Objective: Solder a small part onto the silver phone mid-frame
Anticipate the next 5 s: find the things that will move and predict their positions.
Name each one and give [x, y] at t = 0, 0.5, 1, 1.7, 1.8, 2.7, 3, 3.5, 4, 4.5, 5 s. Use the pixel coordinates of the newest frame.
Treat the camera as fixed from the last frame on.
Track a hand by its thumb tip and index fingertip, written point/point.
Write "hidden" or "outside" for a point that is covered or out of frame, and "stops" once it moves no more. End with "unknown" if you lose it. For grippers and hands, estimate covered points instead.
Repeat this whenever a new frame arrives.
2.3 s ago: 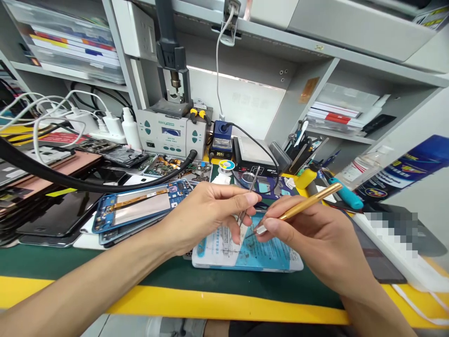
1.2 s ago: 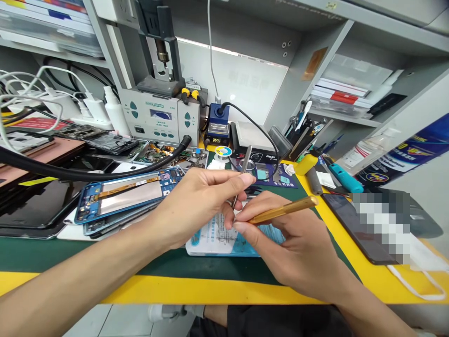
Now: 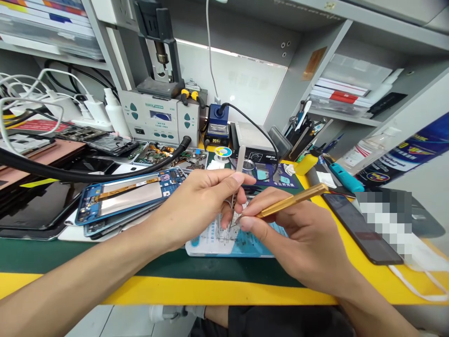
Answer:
silver metal tweezers: [236, 185] [236, 187] [235, 188] [228, 186] [227, 187] [200, 180] [199, 178] [199, 178] [198, 179] [191, 168] [210, 254]
gold-handled precision knife: [281, 205] [276, 208] [281, 206] [280, 206] [280, 206] [270, 202] [258, 204] [253, 202] [250, 204] [261, 196] [299, 179]
left hand: [249, 176]/[254, 198] [250, 172]/[259, 188] [243, 174]/[254, 195] [244, 158]/[242, 197] [251, 161]/[229, 198] [225, 152]/[186, 191] [229, 157]/[187, 195] [239, 160]/[188, 192] [238, 161]/[188, 192] [241, 172]/[200, 198] [244, 212]/[261, 203]
right hand: [246, 220]/[241, 222] [244, 223]/[239, 230] [248, 223]/[244, 229] [245, 219]/[243, 222] [245, 219]/[243, 222] [241, 216]/[249, 214] [230, 218]/[240, 218] [227, 214]/[236, 213] [229, 213]/[236, 216] [239, 202]/[246, 205] [286, 168]/[275, 184]

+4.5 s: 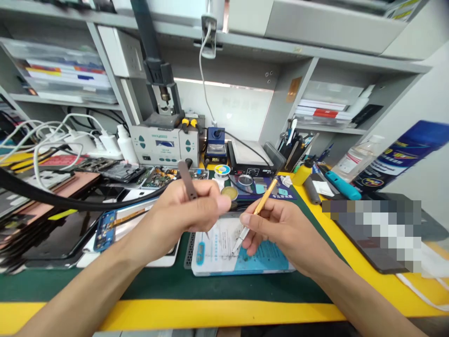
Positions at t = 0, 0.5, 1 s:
silver metal tweezers: [193, 197] [213, 269] [221, 276]
gold-handled precision knife: [256, 213] [285, 196] [283, 195]
left hand: [233, 197]/[201, 220] [241, 229]/[255, 220] [240, 226]/[251, 228]
right hand: [236, 220]/[244, 222] [271, 188]/[267, 201] [266, 186]/[265, 202]

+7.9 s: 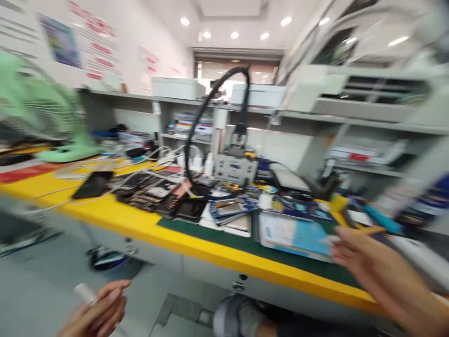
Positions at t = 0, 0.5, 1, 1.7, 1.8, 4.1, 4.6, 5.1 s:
silver metal tweezers: hidden [238, 265] [287, 273] [274, 185] [281, 181] [266, 171] [266, 171] [262, 179]
gold-handled precision knife: [354, 234] [371, 250] [392, 280] [366, 196] [350, 190] [329, 214] [333, 212] [330, 207]
right hand: [329, 228]/[323, 229] [339, 226]/[341, 256] [365, 256]/[361, 285] [344, 187]/[349, 202] [330, 183]/[330, 194] [314, 208]/[311, 209] [312, 205]/[310, 207] [313, 204]/[310, 203]

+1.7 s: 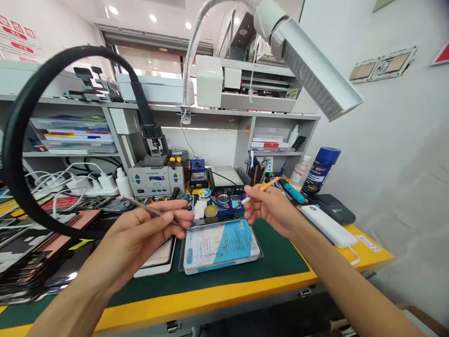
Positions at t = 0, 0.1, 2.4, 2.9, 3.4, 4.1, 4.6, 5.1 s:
silver metal tweezers: [156, 213] [167, 204] [167, 186] [169, 186] [168, 195] [180, 198] [185, 191] [181, 195]
gold-handled precision knife: [258, 191] [251, 185] [244, 210] [246, 206] [244, 202] [252, 193] [243, 209] [239, 195]
silver phone mid-frame: hidden hidden [208, 210] [210, 210] [211, 211] [218, 196] [216, 230] [216, 230]
left hand: [179, 214]/[186, 204] [184, 202]/[192, 196] [174, 178]/[183, 183] [176, 179]/[183, 183] [186, 198]/[189, 192] [190, 194]/[194, 191] [187, 182]/[200, 190] [187, 187]/[197, 197]
right hand: [242, 186]/[248, 200] [235, 183]/[236, 193] [233, 207]/[229, 209] [231, 204]/[229, 206] [231, 203]/[229, 202] [233, 190]/[234, 192] [230, 214]/[230, 214] [232, 197]/[233, 206]

